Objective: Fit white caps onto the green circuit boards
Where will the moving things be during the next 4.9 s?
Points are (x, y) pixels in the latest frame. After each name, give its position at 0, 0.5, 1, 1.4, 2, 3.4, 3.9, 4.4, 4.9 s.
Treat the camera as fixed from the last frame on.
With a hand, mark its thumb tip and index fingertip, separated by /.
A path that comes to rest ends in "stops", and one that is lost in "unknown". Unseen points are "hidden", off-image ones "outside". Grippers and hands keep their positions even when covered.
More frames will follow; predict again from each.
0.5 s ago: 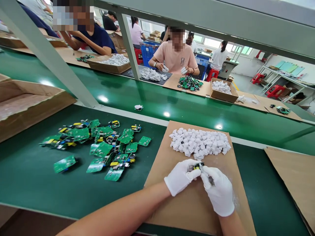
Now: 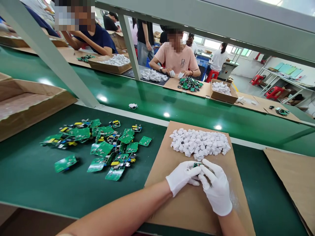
green circuit board: (196, 166) (199, 166) (197, 164) (198, 167) (202, 169) (202, 174) (203, 176) (200, 173) (202, 169)
right hand: (203, 173)/(200, 166) (200, 173)/(204, 156) (203, 174)/(201, 164) (202, 176)/(207, 156) (198, 175)/(200, 160) (207, 169)/(200, 161) (206, 171)/(201, 162) (206, 169)/(200, 160) (202, 170)/(202, 158)

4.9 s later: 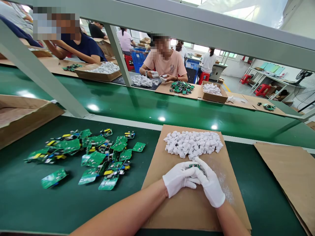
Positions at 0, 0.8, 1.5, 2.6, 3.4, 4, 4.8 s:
green circuit board: (196, 168) (193, 166) (197, 168) (195, 172) (158, 117) (110, 117) (110, 117)
green circuit board: (139, 147) (139, 147) (139, 147) (139, 147) (139, 147) (140, 147) (185, 160)
left hand: (197, 169)/(202, 167) (196, 167)/(200, 168) (195, 166)/(202, 165) (199, 172)/(201, 170) (162, 119)/(161, 115) (143, 154)/(149, 145) (183, 150)/(188, 158)
right hand: (196, 169)/(195, 158) (199, 168)/(195, 158) (196, 170)/(195, 159) (205, 165)/(203, 153) (192, 174)/(189, 163) (191, 174)/(188, 165) (199, 171)/(195, 163)

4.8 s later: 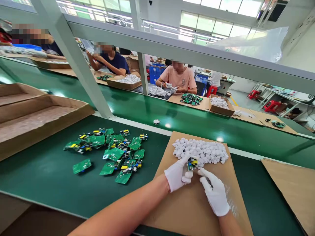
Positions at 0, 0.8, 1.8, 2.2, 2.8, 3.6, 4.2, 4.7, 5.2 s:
green circuit board: (192, 164) (195, 173) (193, 167) (194, 167) (190, 170) (192, 172) (192, 173) (195, 172) (195, 169)
white plastic cap: hidden (211, 166) (213, 178) (214, 183) (205, 181) (203, 181) (202, 179) (206, 175) (202, 176)
left hand: (191, 155)/(194, 163) (192, 178)/(203, 169) (193, 174)/(198, 164) (194, 174)/(199, 164) (200, 176)/(200, 171) (201, 181)/(198, 177) (202, 181)/(198, 177) (197, 171)/(199, 169) (199, 171)/(200, 171)
right hand: (204, 178)/(200, 170) (210, 167)/(212, 159) (200, 194)/(203, 174) (211, 188)/(215, 171) (208, 184)/(207, 176) (206, 177)/(203, 177) (203, 181)/(203, 177) (210, 176)/(211, 172) (206, 181)/(207, 176)

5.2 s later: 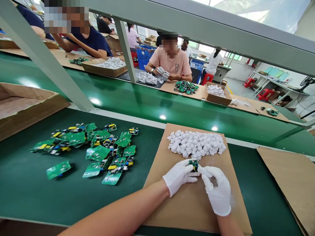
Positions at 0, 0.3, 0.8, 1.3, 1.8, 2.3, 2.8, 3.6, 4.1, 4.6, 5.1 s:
green circuit board: (193, 165) (194, 166) (195, 169) (195, 168) (194, 167) (197, 168) (199, 169) (194, 169) (200, 176) (197, 174) (200, 175)
left hand: (198, 166)/(199, 165) (200, 170)/(201, 162) (200, 173)/(201, 162) (199, 170)/(203, 169) (203, 171)/(202, 175) (203, 175)/(203, 175) (203, 172)/(205, 175) (201, 171)/(205, 172) (199, 171)/(204, 175) (198, 170)/(202, 174) (203, 177)/(207, 178)
right hand: (205, 175)/(206, 170) (203, 174)/(202, 169) (203, 174)/(200, 169) (206, 172)/(202, 162) (199, 175)/(197, 165) (199, 177)/(201, 161) (198, 174)/(198, 159) (198, 177)/(196, 168) (210, 170)/(205, 159) (201, 172)/(198, 161) (199, 175)/(199, 162)

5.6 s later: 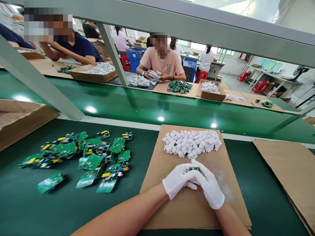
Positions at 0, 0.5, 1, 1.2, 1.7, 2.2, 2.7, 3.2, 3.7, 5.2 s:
left hand: (201, 177)/(203, 177) (199, 172)/(204, 175) (197, 169)/(203, 170) (197, 170)/(203, 167) (202, 178)/(205, 172) (202, 180)/(204, 172) (202, 176)/(205, 175) (200, 174)/(203, 175) (201, 174)/(200, 174) (200, 180)/(203, 166)
right hand: (195, 172)/(193, 161) (198, 170)/(194, 160) (201, 168)/(196, 158) (196, 171)/(196, 157) (204, 167)/(195, 159) (204, 167)/(193, 160) (199, 171)/(192, 163) (193, 176)/(192, 161) (196, 172)/(192, 161) (199, 168)/(193, 160)

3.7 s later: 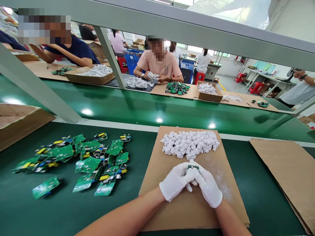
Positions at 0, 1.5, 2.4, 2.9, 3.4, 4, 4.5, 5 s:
green circuit board: (193, 168) (193, 166) (195, 166) (193, 165) (193, 165) (189, 160) (170, 136) (157, 121)
left hand: (199, 174)/(199, 174) (198, 180)/(200, 166) (196, 169)/(200, 169) (195, 168)/(199, 170) (195, 167)/(196, 171) (193, 166)/(193, 167) unknown
right hand: (194, 172)/(190, 161) (197, 168)/(192, 161) (196, 169)/(190, 168) (195, 167)/(189, 164) (190, 173)/(190, 163) (202, 168)/(199, 154) (189, 175)/(190, 158) (192, 175)/(189, 163)

